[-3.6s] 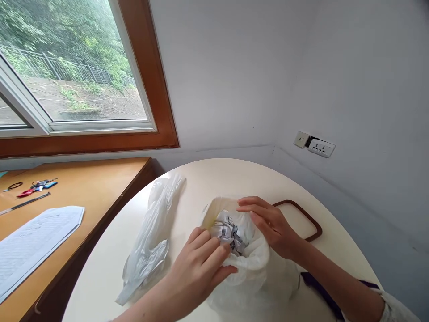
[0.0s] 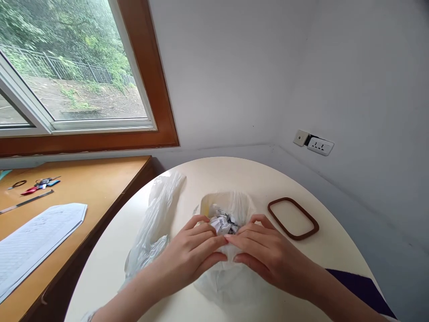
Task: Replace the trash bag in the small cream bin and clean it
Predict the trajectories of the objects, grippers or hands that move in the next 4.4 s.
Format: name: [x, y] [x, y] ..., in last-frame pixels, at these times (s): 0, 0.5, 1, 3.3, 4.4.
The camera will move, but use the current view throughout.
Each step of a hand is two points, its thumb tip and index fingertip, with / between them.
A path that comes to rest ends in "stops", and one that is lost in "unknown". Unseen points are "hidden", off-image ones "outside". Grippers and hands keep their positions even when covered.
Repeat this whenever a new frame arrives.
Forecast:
left hand: [222, 255]/[230, 244] [214, 260]/[211, 265] [217, 257]/[212, 261] [224, 235]/[227, 201] [195, 254]/[189, 199]
right hand: [240, 255]/[228, 241] [252, 252]/[261, 258] [242, 251]/[238, 256] unknown

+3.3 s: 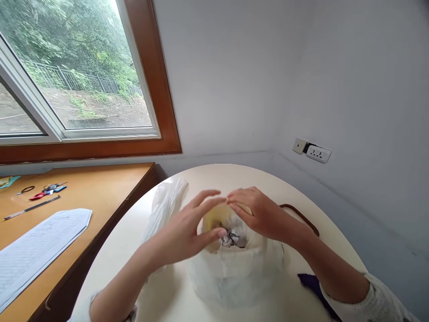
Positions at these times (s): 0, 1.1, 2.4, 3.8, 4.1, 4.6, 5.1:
brown bin rim ring: [296, 222] [293, 222] [230, 212] [233, 225] stops
left hand: [225, 237]/[228, 206] [198, 255]/[193, 204] [206, 231]/[211, 213] [199, 225]/[211, 207] [202, 223]/[212, 201] [205, 229]/[212, 201] [206, 223]/[214, 201]

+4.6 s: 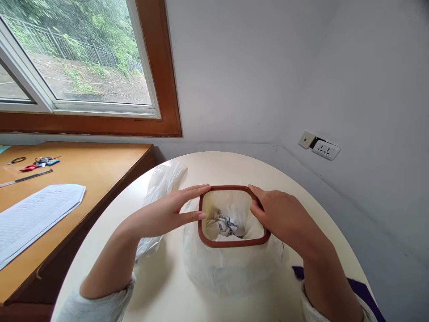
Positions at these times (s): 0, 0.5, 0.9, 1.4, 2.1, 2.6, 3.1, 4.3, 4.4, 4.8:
small cream bin: [233, 235] [233, 235] [233, 235] [233, 235] [230, 237] [229, 238] [226, 234] [194, 194] [195, 189] [195, 189]
white plastic bin liner: [233, 267] [233, 267] [233, 267] [233, 267] [230, 268] [230, 272] [230, 269] [196, 218] [196, 210] [196, 210]
brown bin rim ring: [234, 216] [232, 214] [231, 215] [230, 215] [230, 217] [229, 219] [229, 219] [193, 176] stops
purple cloth: [360, 292] [360, 292] [360, 292] [360, 292] [360, 292] [360, 292] [360, 292] [253, 252] [242, 249] [226, 247]
left hand: [203, 215]/[212, 187] [205, 210]/[214, 187] [206, 212]/[215, 189] [205, 211]/[214, 191] [203, 211]/[211, 191] [204, 214]/[211, 191] [218, 265]/[216, 253] [183, 166]/[188, 163] [191, 179]/[195, 170] [198, 187]/[202, 182]
right hand: [258, 202]/[252, 200] [257, 201]/[251, 198] [255, 203]/[249, 196] [256, 205]/[251, 198] [257, 205]/[251, 198] [259, 206]/[252, 200] [250, 189]/[248, 181] [249, 277]/[243, 260] [239, 278]/[232, 259] [226, 277]/[218, 265]

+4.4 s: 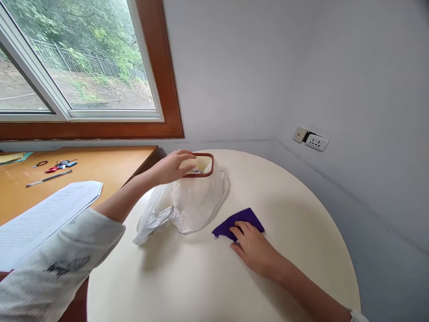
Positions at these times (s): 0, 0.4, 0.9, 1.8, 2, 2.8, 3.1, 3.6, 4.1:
purple cloth: [239, 225] [225, 224] stops
left hand: [194, 166]/[196, 160] [199, 173]/[202, 170] [202, 214]/[220, 208] [219, 227]/[219, 230] [219, 224]/[213, 231] [217, 220]/[212, 229] [218, 222]/[216, 216] [218, 223]/[215, 209] [217, 226]/[220, 212]
right hand: [234, 242]/[229, 231] [224, 242]/[217, 234] [225, 234]/[220, 236] [223, 242]/[222, 226] [229, 233]/[225, 223] [233, 221]/[233, 223] [233, 220]/[233, 221] [235, 219]/[232, 216] [235, 221]/[230, 212]

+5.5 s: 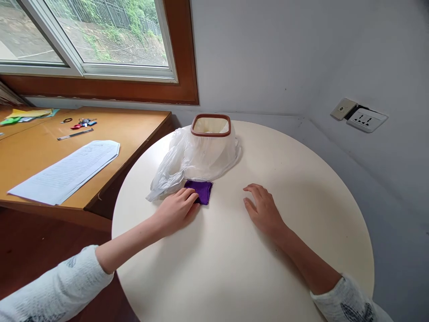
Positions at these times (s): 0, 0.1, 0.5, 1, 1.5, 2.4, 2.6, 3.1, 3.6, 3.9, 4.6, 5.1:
left hand: [198, 204]/[201, 200] [202, 207]/[206, 200] [236, 241]/[241, 207] [237, 240]/[242, 207] stops
right hand: [249, 200]/[244, 192] [251, 203]/[246, 193] [251, 232]/[250, 203] unknown

